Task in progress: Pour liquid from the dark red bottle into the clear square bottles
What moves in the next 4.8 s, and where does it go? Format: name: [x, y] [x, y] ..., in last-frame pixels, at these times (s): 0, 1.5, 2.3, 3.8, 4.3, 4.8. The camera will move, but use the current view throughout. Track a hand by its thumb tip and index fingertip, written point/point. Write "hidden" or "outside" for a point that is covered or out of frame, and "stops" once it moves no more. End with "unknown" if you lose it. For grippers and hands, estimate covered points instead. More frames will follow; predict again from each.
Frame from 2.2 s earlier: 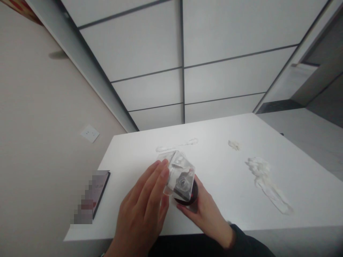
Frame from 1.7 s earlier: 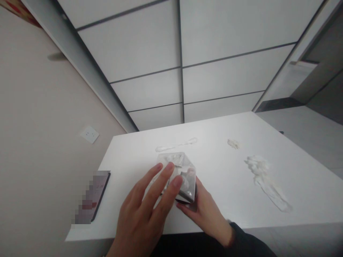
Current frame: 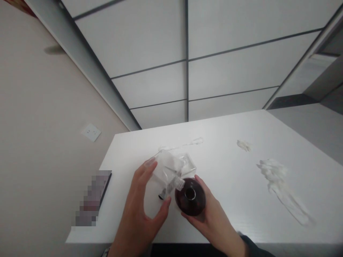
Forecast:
dark red round bottle: [190, 198] [205, 201] [230, 194] hidden hidden [185, 197]
clear square bottle: [167, 173] [156, 170] [155, 165] stops
long crumpled white tissue: [288, 200] [288, 200] [288, 200] [266, 193] [217, 183] [247, 165]
left hand: [161, 191]/[154, 162] [152, 173]/[152, 156] [191, 169]/[187, 155] unknown
right hand: [185, 210]/[194, 177] [196, 220]/[203, 182] [218, 202]/[230, 179] [276, 213]/[267, 188] [230, 199]/[215, 182] [256, 174]/[237, 159]

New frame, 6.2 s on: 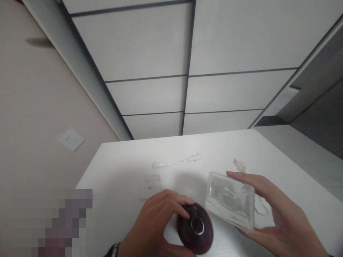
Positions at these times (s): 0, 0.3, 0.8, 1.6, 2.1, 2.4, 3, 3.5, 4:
clear square bottle: [230, 201] [226, 203] [221, 201] [220, 204] [221, 203] stops
right hand: [233, 208]/[231, 180] [233, 210]/[228, 183] [229, 207]/[230, 187] [236, 216]/[224, 204] [240, 215]/[222, 206] [241, 214]/[224, 205] [239, 214]/[220, 209] stops

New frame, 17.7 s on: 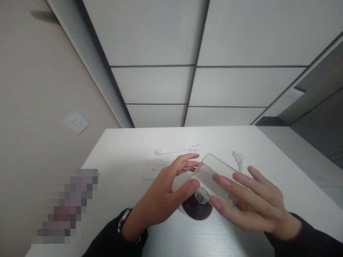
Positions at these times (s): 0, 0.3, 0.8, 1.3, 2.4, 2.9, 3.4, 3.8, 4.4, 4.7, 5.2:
clear square bottle: [214, 181] [211, 180] [213, 182] [213, 185] [214, 190] [215, 191] [216, 191] [215, 192] [217, 194] stops
left hand: [201, 183]/[199, 156] [199, 184]/[197, 158] [197, 185]/[192, 158] [197, 192]/[193, 160] [196, 206]/[193, 165] [195, 210]/[193, 167] [197, 212]/[187, 162] [196, 212]/[188, 163] [197, 217]/[189, 165] stops

